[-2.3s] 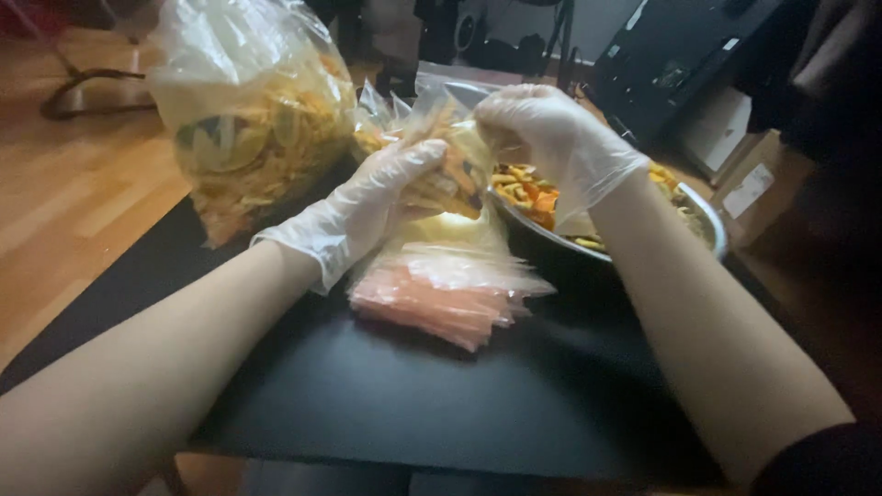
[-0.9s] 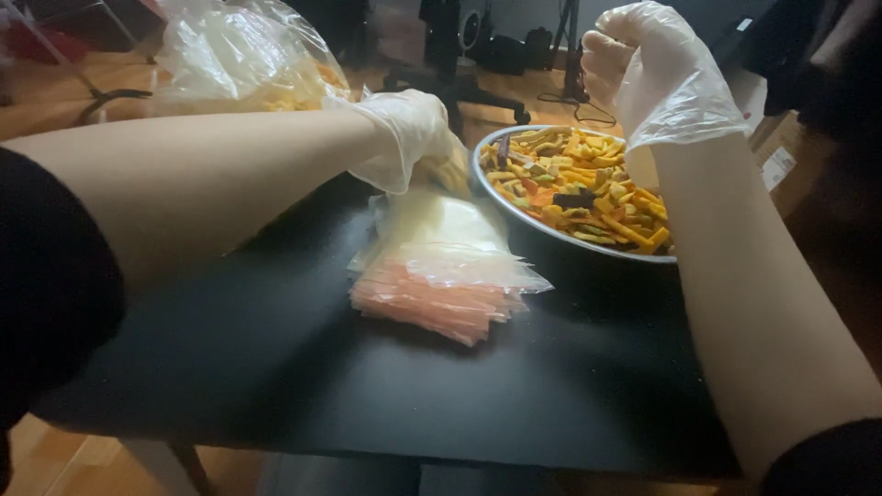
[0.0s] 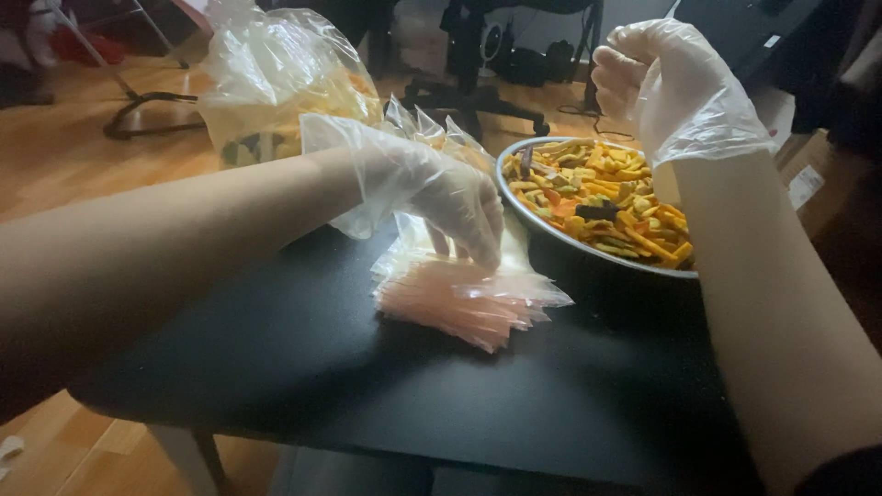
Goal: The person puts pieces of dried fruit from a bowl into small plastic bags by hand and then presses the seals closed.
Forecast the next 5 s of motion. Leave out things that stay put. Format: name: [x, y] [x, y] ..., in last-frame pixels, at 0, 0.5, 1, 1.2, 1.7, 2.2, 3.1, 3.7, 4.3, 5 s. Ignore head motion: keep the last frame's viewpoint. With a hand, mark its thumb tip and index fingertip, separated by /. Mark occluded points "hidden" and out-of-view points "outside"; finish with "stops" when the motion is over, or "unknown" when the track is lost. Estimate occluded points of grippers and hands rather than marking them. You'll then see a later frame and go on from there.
small clear zip bag with red seal: [466, 262] [466, 256] [451, 161] [458, 165] [451, 173] [445, 170] [462, 164] [467, 169] [476, 150] [505, 180]
left hand: [493, 263]/[495, 267] [476, 236]/[489, 248] [478, 112]/[484, 116] [475, 75]/[479, 92] [472, 78]/[477, 92] [480, 112]/[469, 113] [499, 62]/[533, 104] [507, 109]/[526, 103] [491, 178]/[515, 111] [524, 218]/[520, 161]
right hand: [627, 38]/[620, 44] [621, 38]/[617, 42] [481, 83]/[469, 103] [475, 95]/[469, 104] [475, 100]/[471, 109] [482, 86]/[467, 123] [482, 139]/[475, 134] [536, 24]/[441, 112] [535, 53]/[473, 93] [571, 182]/[582, 164]

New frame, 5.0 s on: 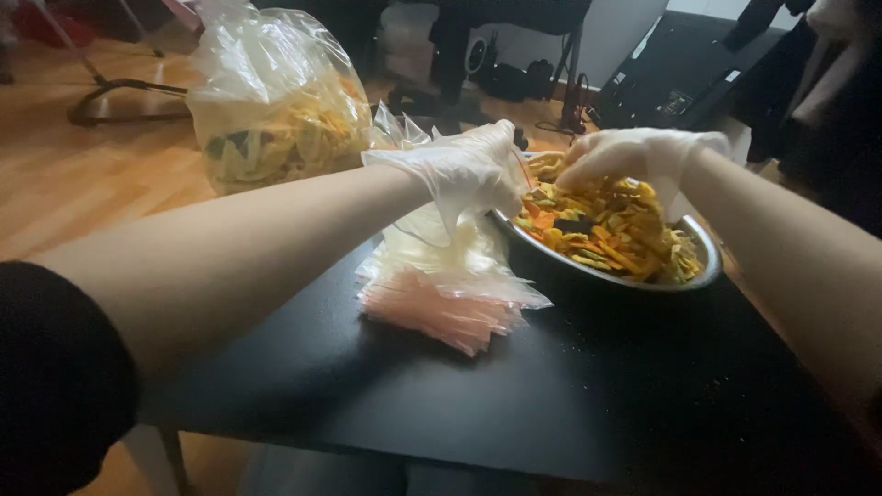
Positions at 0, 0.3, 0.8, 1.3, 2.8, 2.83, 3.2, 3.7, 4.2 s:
small clear zip bag with red seal: [485, 190] [475, 190] [468, 187] [467, 190] [468, 182] [467, 181] [474, 179] [468, 171] [462, 191]
handful of dried fruit pieces: hidden hidden [570, 181] hidden [557, 129] [556, 127] [544, 116] hidden hidden
left hand: [502, 227]/[501, 173] [501, 217]/[493, 166] [502, 157]/[491, 157] [494, 127]/[482, 137] [515, 189]/[495, 117] [514, 187]/[494, 117] [526, 163]/[524, 98] [512, 122]/[494, 92] [506, 101]/[550, 136]
right hand: [547, 195]/[557, 179] [544, 169]/[561, 155] [538, 170]/[552, 158] [524, 128]/[511, 133] [536, 135]/[520, 136] [541, 132]/[523, 133] [507, 96]/[498, 96] [540, 67]/[529, 76] [500, 194]/[477, 167]

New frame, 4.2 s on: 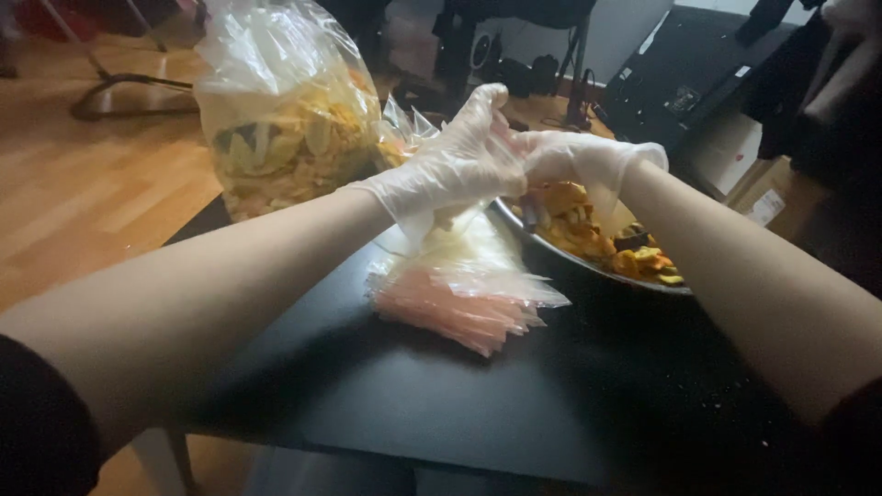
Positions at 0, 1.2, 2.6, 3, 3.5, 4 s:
small clear zip bag with red seal: [471, 182] [481, 170] [441, 187] [441, 199] [463, 177] [489, 174]
handful of dried fruit pieces: hidden hidden [517, 171] [513, 163] [570, 148] [567, 129]
left hand: [517, 88]/[563, 124] [543, 153]/[530, 82] [504, 86]/[492, 115] [491, 229]/[479, 191] [511, 177]/[511, 146] [545, 180]/[558, 107]
right hand: [510, 185]/[485, 157] [514, 85]/[503, 85] [513, 195]/[514, 167] [504, 202]/[506, 171] [567, 146]/[563, 135] [549, 122]/[522, 110]

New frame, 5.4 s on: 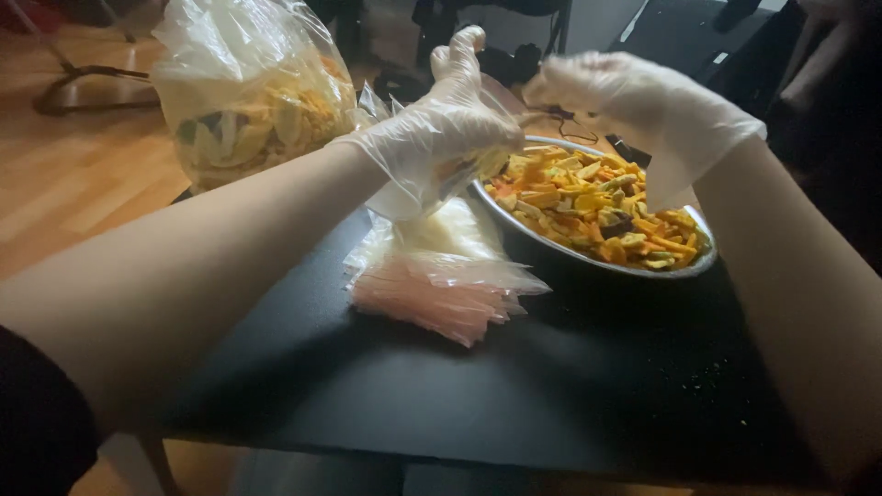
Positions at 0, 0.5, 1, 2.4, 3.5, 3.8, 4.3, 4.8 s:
small clear zip bag with red seal: [471, 152] [504, 143] [450, 109] [434, 158] stops
left hand: [512, 102]/[482, 41] [482, 89]/[448, 93] [457, 143]/[457, 111] [457, 165]/[448, 176] [398, 76]/[397, 77] [382, 73]/[388, 85] [383, 88]/[392, 93] [390, 88]/[407, 87]
right hand: [537, 75]/[529, 100] [522, 78]/[518, 66] [520, 82]/[517, 81] [464, 100]/[465, 96] [454, 86]/[459, 92] [483, 92]/[476, 97] [472, 88]/[471, 90] [478, 85]/[470, 94]

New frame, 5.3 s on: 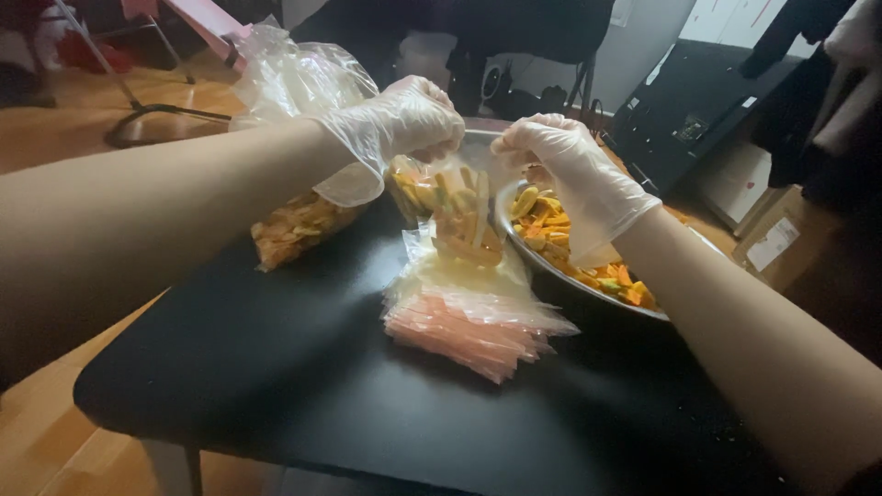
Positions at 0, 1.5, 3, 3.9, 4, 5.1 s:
small clear zip bag with red seal: [469, 198] [470, 199] [457, 135] [460, 130] [471, 121] [440, 96]
left hand: [446, 142]/[450, 142] [484, 143]/[482, 136] [447, 115]/[444, 112] [467, 115]/[471, 113] [461, 113]/[469, 110] [434, 92]/[439, 96]
right hand: [503, 139]/[500, 146] [484, 140]/[487, 139] [504, 167]/[494, 154] [488, 116]/[460, 126] [487, 117]/[467, 119] [493, 193]/[493, 180]

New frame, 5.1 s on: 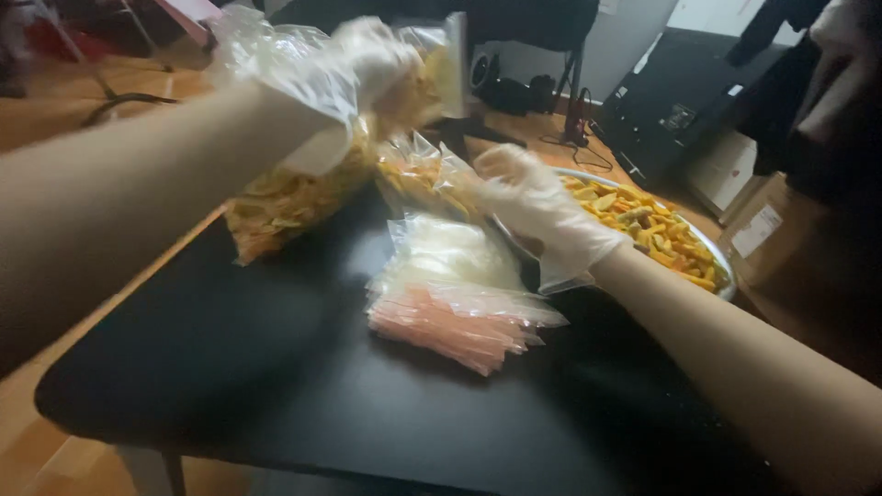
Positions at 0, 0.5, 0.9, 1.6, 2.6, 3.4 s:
small clear zip bag with red seal: [420, 80] [464, 170] [500, 196] [507, 206] [502, 203] [493, 187]
metal bowl of dried fruit: [620, 236] [624, 234] [662, 244] [639, 243] stops
left hand: [414, 76]/[420, 80] [427, 148]/[430, 139] [494, 169]/[491, 147] [476, 186]/[461, 171] [494, 192]/[502, 182] [469, 115]/[480, 135]
right hand: [476, 180]/[476, 167] [500, 220]/[484, 195] [537, 225]/[525, 198] [541, 151]/[539, 144] [536, 200]/[523, 196] [556, 166]/[557, 153]

